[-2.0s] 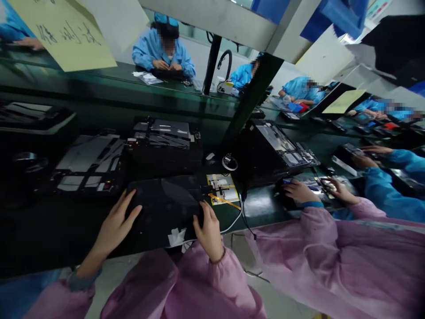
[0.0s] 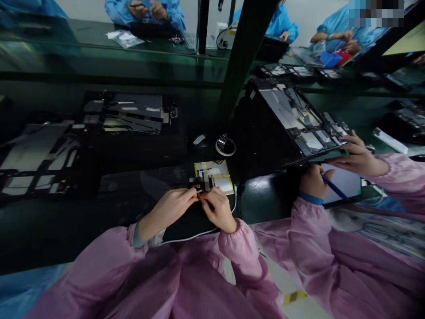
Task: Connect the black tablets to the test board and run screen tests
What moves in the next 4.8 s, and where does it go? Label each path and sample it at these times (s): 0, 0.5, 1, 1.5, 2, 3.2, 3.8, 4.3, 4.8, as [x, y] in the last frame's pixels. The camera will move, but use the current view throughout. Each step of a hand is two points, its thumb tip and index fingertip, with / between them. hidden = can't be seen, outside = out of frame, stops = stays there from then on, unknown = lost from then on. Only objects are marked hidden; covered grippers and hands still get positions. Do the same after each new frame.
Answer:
orange flex cable: [200, 194] [200, 193] [200, 193] [200, 194] [200, 195] [207, 191] stops
left hand: [196, 198]/[193, 202] [196, 198]/[194, 201] [196, 199]/[194, 202] [196, 199]/[196, 199] [197, 200]/[192, 203] [195, 201]/[197, 205] [121, 208]/[116, 184] [97, 200]/[97, 184] [102, 202]/[97, 181]
right hand: [202, 199]/[198, 202] [202, 199]/[198, 202] [202, 200]/[198, 203] [202, 200]/[198, 204] [199, 201]/[198, 203] [216, 172]/[211, 168] [233, 172]/[227, 164] [167, 219]/[158, 209] [204, 212]/[201, 203]

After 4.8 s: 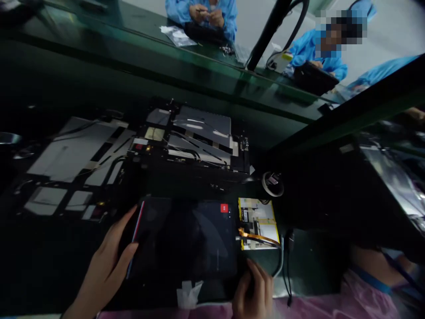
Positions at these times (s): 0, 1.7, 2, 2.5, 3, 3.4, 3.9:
black tablet screen: [185, 237] [185, 225] stops
right hand: [247, 273]/[245, 260] [219, 275]/[244, 257] [219, 266]/[245, 250] [224, 271]/[234, 255] [228, 289]/[231, 271] [195, 294]/[187, 274] [194, 253]/[195, 231]

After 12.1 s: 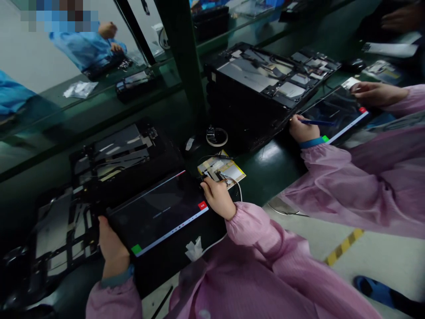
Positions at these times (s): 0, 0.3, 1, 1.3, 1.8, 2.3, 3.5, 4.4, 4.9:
black tablet screen: [158, 214] [160, 214] [164, 208] [163, 208] [163, 206] hidden [153, 214] stops
clear protective film: hidden hidden hidden hidden hidden hidden [122, 239] [146, 220] [185, 187]
right hand: [201, 183]/[203, 191] [204, 183]/[202, 186] [206, 187]/[199, 183] [204, 186]/[198, 183] [211, 194]/[208, 190] [142, 268]/[130, 257] [113, 220]/[102, 214] [111, 210]/[114, 211] [182, 170]/[185, 169]

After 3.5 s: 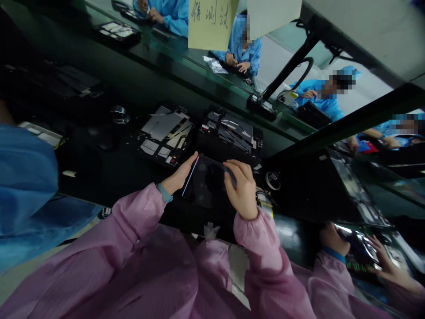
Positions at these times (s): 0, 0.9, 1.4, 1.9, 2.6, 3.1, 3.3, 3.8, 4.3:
clear protective film: [218, 186] [216, 185] [266, 198] [279, 204] [288, 208] [277, 212] [275, 206] [258, 184] [266, 178]
right hand: [228, 173]/[221, 162] [208, 159]/[202, 159] [288, 192]/[287, 192] [310, 199]/[312, 198] [330, 212]/[336, 212] [319, 220]/[319, 219] [310, 210]/[309, 211] [285, 168]/[288, 168] [283, 151]/[284, 155]

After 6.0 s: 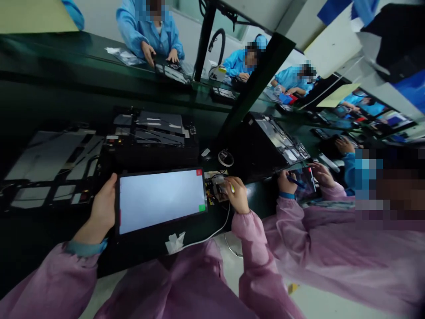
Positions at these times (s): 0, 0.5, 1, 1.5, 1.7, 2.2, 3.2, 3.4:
left hand: [120, 176]/[127, 177] [119, 178]/[123, 178] [120, 178]/[127, 182] [188, 230]/[195, 216] [227, 214]/[232, 208] [223, 202]/[223, 202] [208, 182]/[205, 181] [203, 185]/[203, 183]
right hand: [227, 184]/[222, 181] [220, 182]/[217, 177] [227, 182]/[220, 180] [234, 201]/[229, 202] [230, 203]/[227, 203] [226, 202]/[223, 202] [220, 184]/[217, 186] [211, 187]/[212, 186]

